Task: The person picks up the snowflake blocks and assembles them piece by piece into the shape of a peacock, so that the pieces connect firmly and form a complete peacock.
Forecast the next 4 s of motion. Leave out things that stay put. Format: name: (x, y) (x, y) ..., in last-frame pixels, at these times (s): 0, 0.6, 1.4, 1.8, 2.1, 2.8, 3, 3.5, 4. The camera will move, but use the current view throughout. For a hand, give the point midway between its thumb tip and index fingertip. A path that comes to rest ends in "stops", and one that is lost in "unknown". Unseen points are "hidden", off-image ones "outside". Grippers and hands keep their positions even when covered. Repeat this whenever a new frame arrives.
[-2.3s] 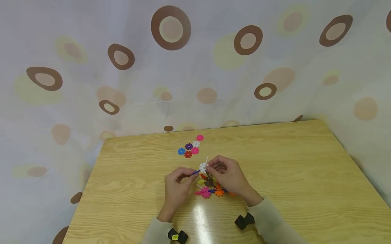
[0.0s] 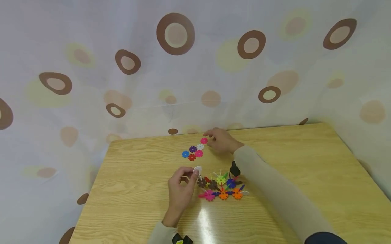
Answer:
joined white snowflake blocks: (197, 171) (199, 172) (199, 172) (201, 174) (202, 176) (205, 181) (205, 181) (205, 180) (211, 169)
pink snowflake block: (204, 141) (208, 147) (210, 156) (209, 168) (209, 171) (211, 178) (211, 179) (211, 175) (216, 164)
left hand: (202, 170) (204, 171) (202, 171) (204, 173) (205, 174) (208, 179) (209, 180) (208, 179) (215, 170)
right hand: (210, 139) (212, 148) (214, 157) (212, 168) (213, 170) (215, 178) (215, 179) (218, 171) (218, 176)

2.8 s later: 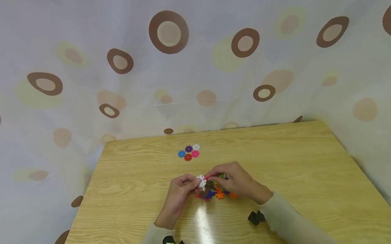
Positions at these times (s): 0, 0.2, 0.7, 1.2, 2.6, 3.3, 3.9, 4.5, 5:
multicolored snowflake block assembly: (217, 190) (217, 190) (217, 190) (217, 190) (229, 189) (228, 183) (214, 180) stops
joined white snowflake blocks: (201, 181) (201, 181) (201, 180) (206, 169) (232, 161) (235, 159) (231, 163) (228, 167) (229, 165)
dark blue snowflake block: hidden hidden hidden (212, 176) (234, 175) (237, 173) (237, 175) (231, 178) (231, 177)
pink snowflake block: (206, 178) (206, 179) (207, 175) (211, 164) (228, 162) (230, 160) (225, 165) (221, 167) (222, 167)
left hand: (204, 179) (205, 179) (204, 178) (210, 170) (221, 172) (218, 170) (209, 168) (211, 176) (209, 172)
right hand: (211, 177) (211, 178) (214, 171) (214, 175) (236, 161) (239, 160) (237, 163) (233, 166) (234, 165)

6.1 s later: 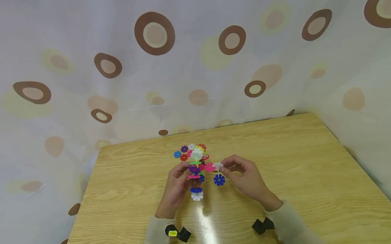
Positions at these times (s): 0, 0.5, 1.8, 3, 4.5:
multicolored snowflake block assembly: (197, 171) (198, 173) (205, 177) (207, 178) hidden
dark blue snowflake block: (219, 180) (220, 179) (223, 184) (225, 185) hidden
left hand: (198, 164) (199, 165) (206, 173) (207, 173) unknown

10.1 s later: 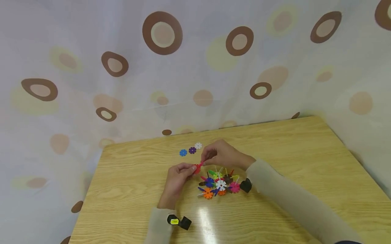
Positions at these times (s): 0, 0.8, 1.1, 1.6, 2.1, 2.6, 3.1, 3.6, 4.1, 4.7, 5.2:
pink snowflake block: (201, 164) (195, 161) (192, 159) (194, 160) (192, 158) (186, 159) (186, 159) (188, 161) (187, 161) (194, 159) (204, 152)
red snowflake block: (197, 169) (194, 167) (192, 165) (193, 167) (192, 163) (191, 163) (190, 164) (193, 166) (191, 166) (197, 163) (204, 159)
white snowflake block: (198, 146) (198, 146) (198, 146) (201, 151) (207, 155) (200, 162) (197, 165) (199, 168) (197, 167) (203, 167) (209, 160)
left hand: (201, 165) (198, 165) (196, 164) (196, 165) (195, 164) (195, 164) (194, 164) (199, 167) (199, 166) (205, 166) (188, 151)
right hand: (207, 162) (204, 155) (204, 146) (206, 151) (210, 155) (205, 162) (203, 165) (205, 167) (204, 166) (206, 162) (212, 158)

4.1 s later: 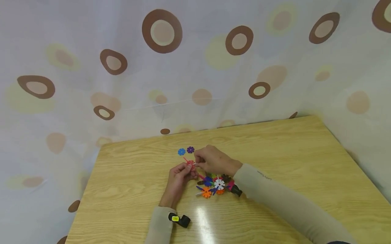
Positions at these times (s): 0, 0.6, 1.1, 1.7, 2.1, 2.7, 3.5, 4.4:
pink snowflake block: (186, 160) (193, 158) (203, 151) (202, 152) (201, 150) (200, 153) stops
red snowflake block: (190, 165) (196, 162) (203, 158) (202, 159) (201, 157) (201, 160) stops
white snowflake block: (196, 166) (202, 166) (208, 159) (207, 162) (206, 161) (206, 164) stops
light blue snowflake block: (181, 152) (181, 152) (182, 152) (185, 158) (193, 161) (193, 164) stops
left hand: (198, 165) (203, 165) (187, 150) (189, 155) (198, 161) (199, 165) stops
right hand: (203, 165) (205, 161) (211, 157) (209, 158) (208, 157) (207, 159) stops

